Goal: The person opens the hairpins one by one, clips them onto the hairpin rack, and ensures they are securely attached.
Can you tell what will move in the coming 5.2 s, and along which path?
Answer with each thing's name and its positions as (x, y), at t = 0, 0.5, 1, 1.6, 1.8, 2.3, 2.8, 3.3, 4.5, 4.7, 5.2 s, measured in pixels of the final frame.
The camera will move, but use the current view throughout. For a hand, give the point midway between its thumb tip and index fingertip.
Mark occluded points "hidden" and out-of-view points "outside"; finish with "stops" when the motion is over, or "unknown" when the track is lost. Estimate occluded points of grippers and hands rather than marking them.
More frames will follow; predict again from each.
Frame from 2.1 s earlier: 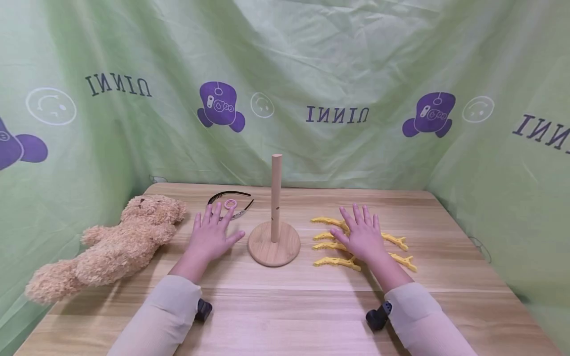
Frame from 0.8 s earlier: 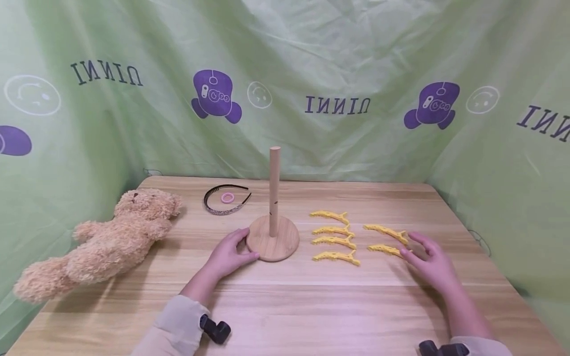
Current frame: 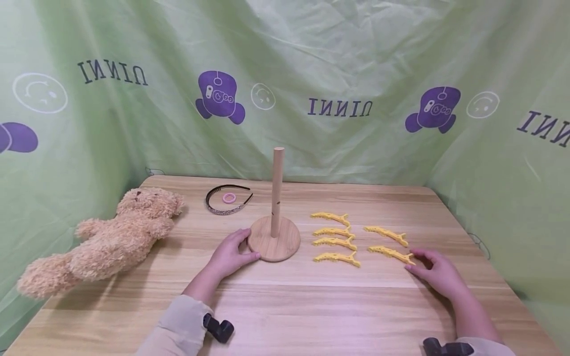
yellow hair clip: (393, 253) (385, 241) (330, 227) (283, 227) (279, 227) stops
right hand: (411, 259) (402, 252) (347, 233) (298, 230) (294, 230) (291, 232) (300, 228) (338, 222) (402, 234) stops

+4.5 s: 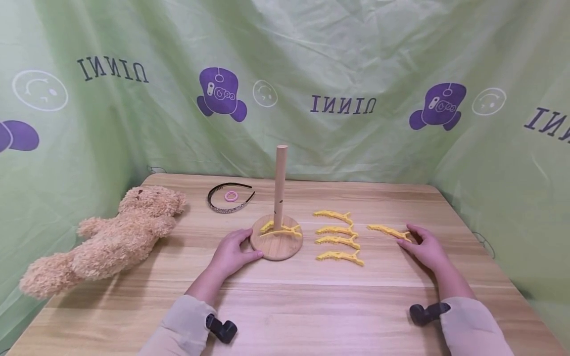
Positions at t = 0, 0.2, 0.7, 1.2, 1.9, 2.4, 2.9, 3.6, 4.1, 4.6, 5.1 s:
yellow hair clip: (390, 231) (390, 232) (390, 228) (376, 220) (316, 217) (285, 217) (281, 219) stops
right hand: (406, 233) (406, 234) (407, 232) (390, 225) (330, 223) (300, 222) (294, 224) (294, 223) (310, 224) (340, 238) (355, 253)

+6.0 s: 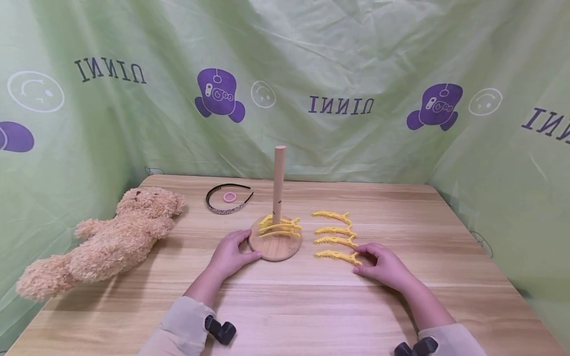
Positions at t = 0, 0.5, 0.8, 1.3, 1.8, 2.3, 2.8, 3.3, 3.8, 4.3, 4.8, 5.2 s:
yellow hair clip: (338, 255) (338, 250) (333, 237) (310, 216) (283, 212) (279, 215) stops
right hand: (355, 261) (355, 259) (351, 242) (327, 221) (300, 215) (294, 218) (296, 217) (327, 222) (346, 233) (350, 240) (350, 247) (351, 251)

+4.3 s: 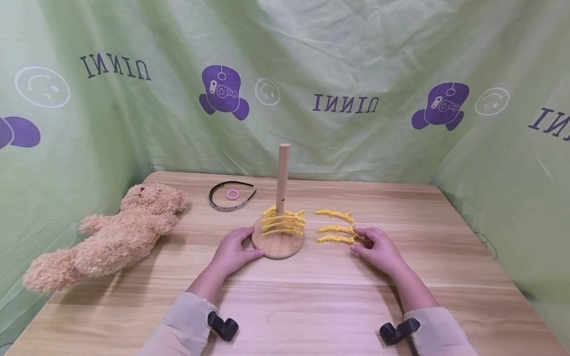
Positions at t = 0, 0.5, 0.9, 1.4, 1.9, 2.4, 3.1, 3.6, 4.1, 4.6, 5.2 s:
yellow hair clip: (338, 238) (339, 240) (340, 242) (339, 232) (332, 209) (304, 201) (284, 202) stops
right hand: (353, 239) (354, 246) (354, 250) (355, 241) (347, 219) (320, 208) (299, 210) (298, 211) (303, 208) (330, 212) (350, 226)

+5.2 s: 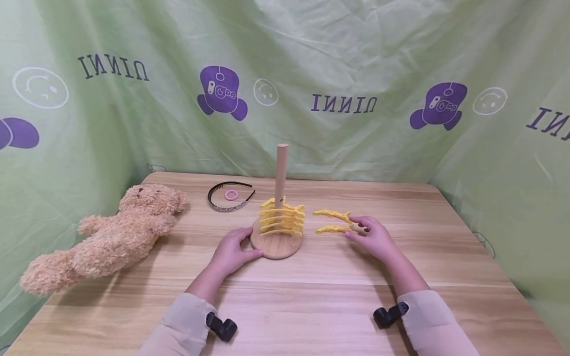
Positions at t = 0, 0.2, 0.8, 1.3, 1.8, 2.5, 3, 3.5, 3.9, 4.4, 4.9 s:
yellow hair clip: (336, 228) (336, 228) (335, 230) (336, 232) (338, 225) (323, 200) (300, 198) (284, 196) stops
right hand: (349, 226) (351, 228) (352, 233) (351, 235) (355, 229) (341, 206) (316, 202) (300, 202) (299, 203) (300, 200) (321, 195)

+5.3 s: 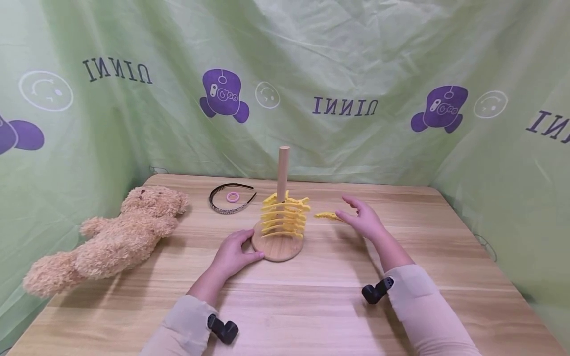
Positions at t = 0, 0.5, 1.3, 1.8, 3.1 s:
yellow hair clip: (330, 215) (330, 215) (338, 213) (335, 193) (284, 191)
right hand: (340, 205) (348, 216) (350, 217) (351, 199) (304, 193)

